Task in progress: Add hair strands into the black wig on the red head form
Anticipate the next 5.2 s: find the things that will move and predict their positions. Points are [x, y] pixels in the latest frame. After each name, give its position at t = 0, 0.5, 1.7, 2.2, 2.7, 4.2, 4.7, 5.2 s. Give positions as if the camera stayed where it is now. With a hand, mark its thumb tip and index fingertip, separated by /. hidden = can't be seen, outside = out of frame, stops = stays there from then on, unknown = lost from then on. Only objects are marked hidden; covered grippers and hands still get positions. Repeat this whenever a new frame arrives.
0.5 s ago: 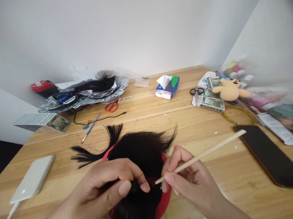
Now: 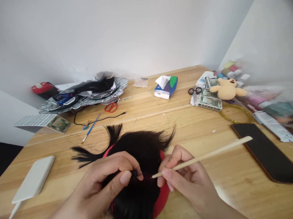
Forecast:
wooden-handled ventilating needle: [202, 157] [215, 164] [208, 160] [200, 156] [196, 153] [240, 177] [207, 186] [185, 192]
small bundle of black hair strands: [132, 176] [130, 169] [129, 167] [129, 167] [131, 170] hidden hidden [33, 169]
left hand: [130, 171]/[131, 188] [132, 163]/[139, 177] [131, 161]/[139, 174] [129, 160]/[140, 168] [130, 166]/[137, 180] unknown
right hand: [162, 167]/[169, 174] [161, 169]/[168, 178] [162, 172]/[170, 178] [162, 170]/[168, 173] [163, 165]/[169, 172] [194, 169]/[197, 183] unknown

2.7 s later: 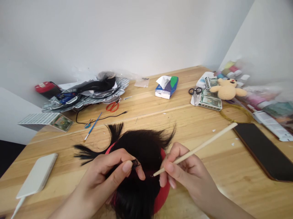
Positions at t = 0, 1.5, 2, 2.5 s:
wooden-handled ventilating needle: [196, 149] [236, 170] [206, 180] [185, 187]
small bundle of black hair strands: [133, 165] hidden hidden [42, 163]
right hand: [164, 161]/[169, 168] [193, 163]/[196, 176] unknown

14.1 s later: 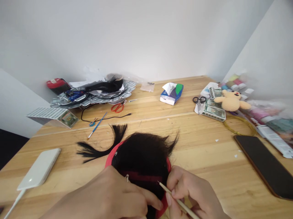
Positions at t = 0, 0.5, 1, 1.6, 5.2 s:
wooden-handled ventilating needle: [180, 203] [184, 201] [229, 179] [211, 161] [207, 165]
right hand: [168, 188]/[177, 207] [167, 189]/[177, 201] [167, 176]/[173, 185] [170, 168]/[174, 178] [168, 171]/[177, 178]

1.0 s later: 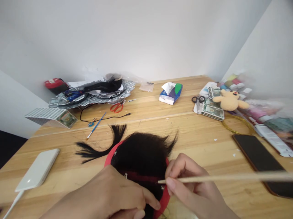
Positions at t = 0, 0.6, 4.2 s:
wooden-handled ventilating needle: [227, 178] [209, 160] [205, 164]
left hand: [145, 207]/[157, 215] [144, 182]/[136, 203] unknown
right hand: [166, 176]/[172, 184] [168, 168]/[173, 178] [167, 170]/[175, 178]

